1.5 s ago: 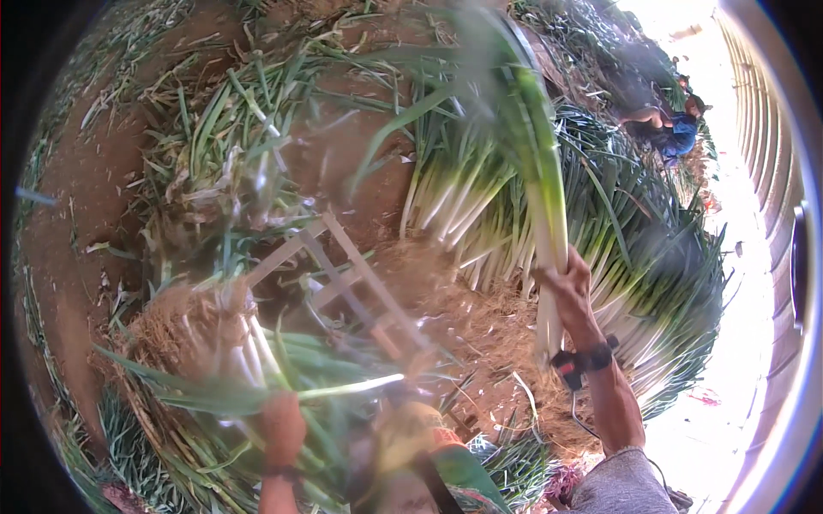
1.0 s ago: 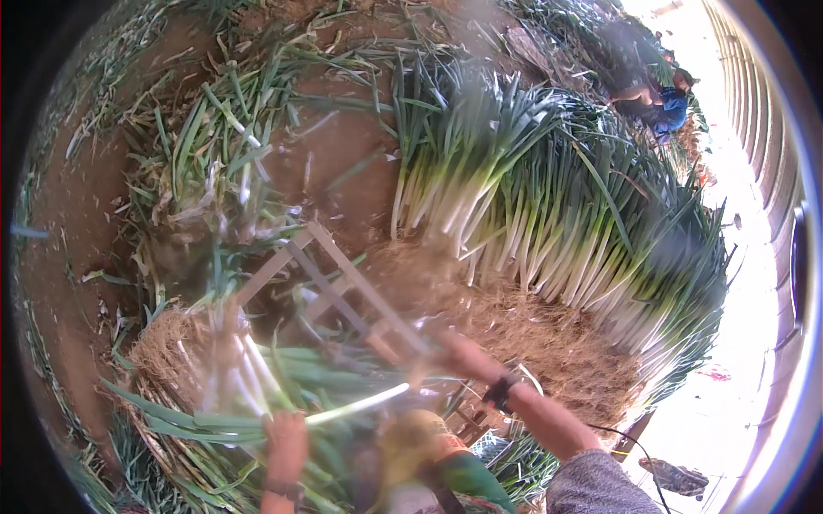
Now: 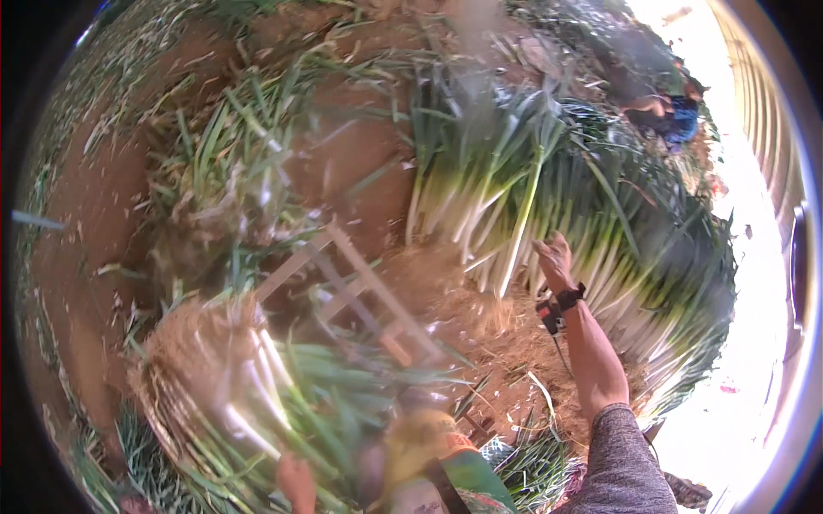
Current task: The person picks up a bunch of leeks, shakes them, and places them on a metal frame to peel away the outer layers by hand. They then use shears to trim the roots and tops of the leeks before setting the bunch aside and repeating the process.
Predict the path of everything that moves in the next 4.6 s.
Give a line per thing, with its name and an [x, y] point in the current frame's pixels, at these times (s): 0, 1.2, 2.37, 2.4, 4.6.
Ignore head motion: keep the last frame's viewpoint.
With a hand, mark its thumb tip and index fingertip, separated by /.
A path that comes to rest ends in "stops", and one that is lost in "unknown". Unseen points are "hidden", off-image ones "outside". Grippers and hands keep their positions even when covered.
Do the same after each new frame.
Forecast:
bunch of leeks with loose skins: [285, 418] [226, 404] [206, 461] [208, 466] outside
left hand: [304, 462]/[295, 457] [280, 411]/[273, 415] [287, 457]/[269, 439] [293, 460]/[271, 440] outside
right hand: [536, 241]/[546, 241] [313, 405]/[314, 400] [280, 452]/[284, 452] [280, 453]/[282, 455] [130, 238]/[133, 206]

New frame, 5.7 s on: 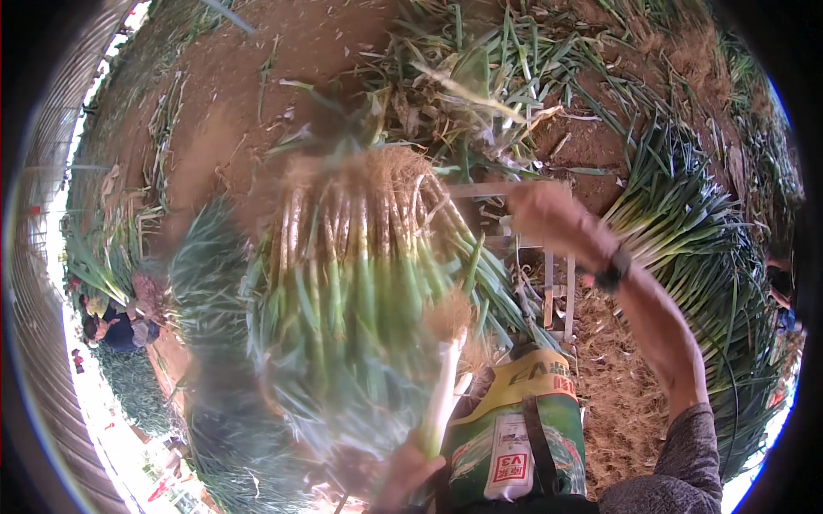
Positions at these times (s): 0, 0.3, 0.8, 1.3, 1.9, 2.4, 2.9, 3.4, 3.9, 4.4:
bunch of leeks with loose skins: [428, 434] [441, 430] [443, 425] [440, 418] [444, 415] [457, 401] [476, 380] [515, 370] stops
left hand: [444, 458]/[424, 434] [452, 454]/[430, 434] [446, 447]/[427, 428] [440, 443]/[420, 426] [439, 436]/[422, 419] [450, 418]/[438, 403] [484, 388]/[470, 369] [457, 376]/[445, 355] [448, 384]/[440, 360] [435, 374]/[431, 356]
right hand: [518, 211]/[508, 199] [478, 349]/[474, 339] [561, 209]/[558, 199] [546, 266]/[545, 272] [564, 259]/[559, 251] [498, 334]/[505, 333] [510, 381]/[486, 346] [539, 358]/[535, 351] [539, 350]/[541, 348] [536, 351]/[537, 347]

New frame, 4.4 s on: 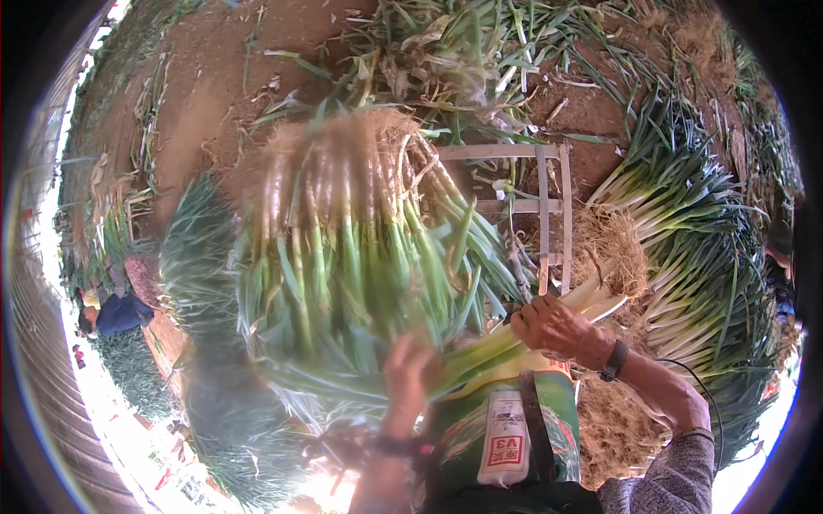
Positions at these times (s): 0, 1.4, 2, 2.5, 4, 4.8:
bunch of leeks with loose skins: [502, 347] [598, 301] [602, 298] [727, 250] [660, 219] [660, 219]
metal shears: [518, 270] [518, 270] [518, 270] [518, 270] [518, 270] [497, 279]
left hand: [422, 347]/[418, 327] [510, 224]/[477, 199] [368, 225]/[359, 219] [465, 309]/[459, 299] [467, 353]/[461, 349] [506, 257]/[502, 259]
right hand: [528, 322]/[530, 318] [594, 365]/[594, 348] [598, 364]/[588, 360] [714, 286]/[703, 285] [519, 277]/[533, 256] [509, 305]/[513, 265]

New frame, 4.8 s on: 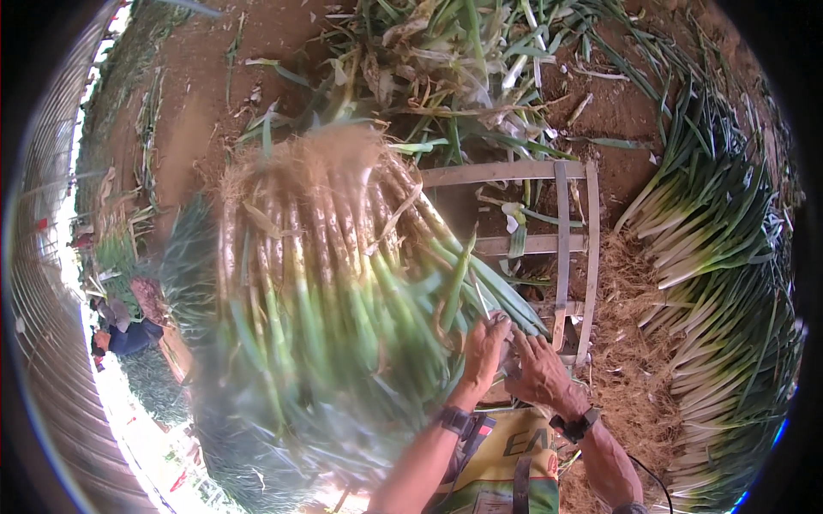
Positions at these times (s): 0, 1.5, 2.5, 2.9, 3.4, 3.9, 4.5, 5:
metal shears: [499, 337] [501, 288] [443, 201] [519, 296] [520, 312] [541, 290] [510, 306] [508, 319]
single leek: [453, 251] [454, 255] [460, 245] [474, 255] [476, 262] [550, 285] [523, 277] [523, 277]
single leek: hidden hidden hidden hidden hidden [467, 258] [449, 261] [454, 268]
left hand: [508, 321]/[504, 318] [473, 270]/[463, 273] [476, 253]/[467, 263] [483, 296]/[487, 291] [494, 287]/[483, 290] [553, 320]/[547, 311] [466, 279]/[444, 267] [481, 282]/[459, 284]
right hand: [508, 378]/[517, 329] [536, 318]/[532, 270] [486, 224]/[483, 205] [546, 323]/[553, 286] [548, 326]/[562, 307] [557, 319]/[567, 286] [540, 336]/[543, 296] [541, 349]/[544, 312]

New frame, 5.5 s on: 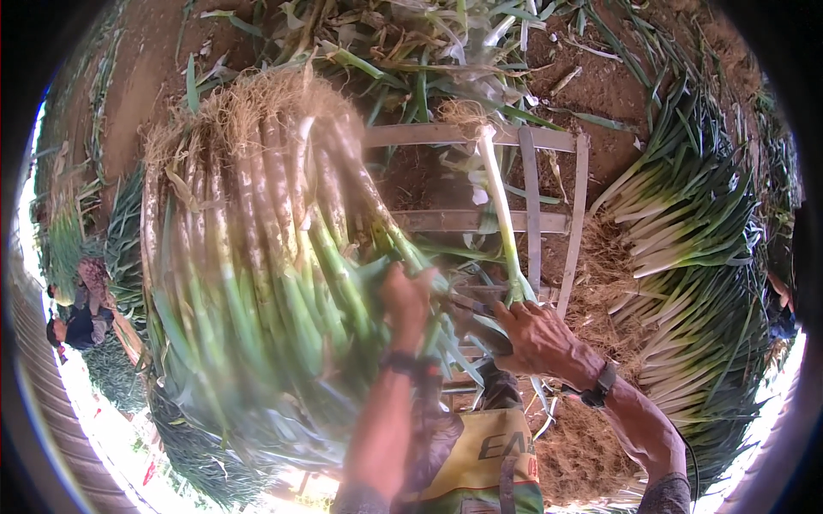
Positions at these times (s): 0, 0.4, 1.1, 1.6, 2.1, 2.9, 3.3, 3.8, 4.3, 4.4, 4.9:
metal shears: [463, 312] [474, 313] [471, 310] [450, 336] [443, 311] [396, 245] [425, 261] [391, 235] [407, 258] [433, 292] [495, 303]
single leek: [409, 253] [413, 251] [384, 256] [389, 258] [395, 257] [388, 255] [397, 254] [386, 258] [389, 252] [387, 254] [492, 274]
left hand: [433, 267]/[407, 269] [429, 268]/[415, 266] [386, 268]/[376, 254] [377, 268]/[394, 264] [399, 269]/[394, 267] [395, 267]/[388, 270] [404, 268]/[407, 267] [400, 270]/[396, 273] [394, 256]/[400, 257] [393, 266]/[395, 271] [507, 297]/[500, 286]
right hand: [501, 356]/[502, 306] [510, 350]/[514, 322] [501, 374]/[510, 308] [481, 389]/[483, 330] [473, 369]/[479, 311] [433, 282]/[438, 250] [450, 292]/[462, 274] [432, 265]/[432, 249] [443, 305]/[455, 271] [463, 339]/[470, 295] [523, 357]/[533, 298]

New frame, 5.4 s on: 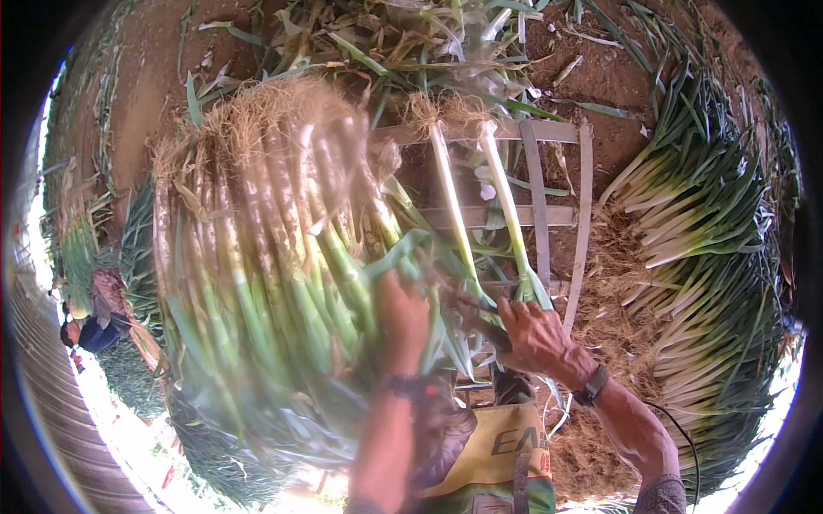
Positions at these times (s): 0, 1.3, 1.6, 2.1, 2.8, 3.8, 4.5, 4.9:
metal shears: [469, 312] [483, 345] [483, 348] [474, 339] [471, 333] [430, 235] [446, 210] [479, 290]
single leek: [390, 234] [431, 259] [415, 258] [426, 260] [423, 250] [411, 252] [426, 248] [432, 253]
left hand: [413, 285]/[395, 264] [442, 276]/[430, 274] [432, 261]/[416, 276] [420, 285]/[413, 266] [426, 259]/[419, 264] [423, 268]/[406, 251] [439, 249]/[424, 248] [439, 261]/[429, 257]
right hand: [496, 332]/[507, 314] [492, 394]/[506, 344] [483, 401]/[502, 350] [493, 381]/[498, 332] [494, 372]/[500, 327] [453, 268]/[467, 243] [462, 246]/[479, 226] [496, 333]/[508, 279]

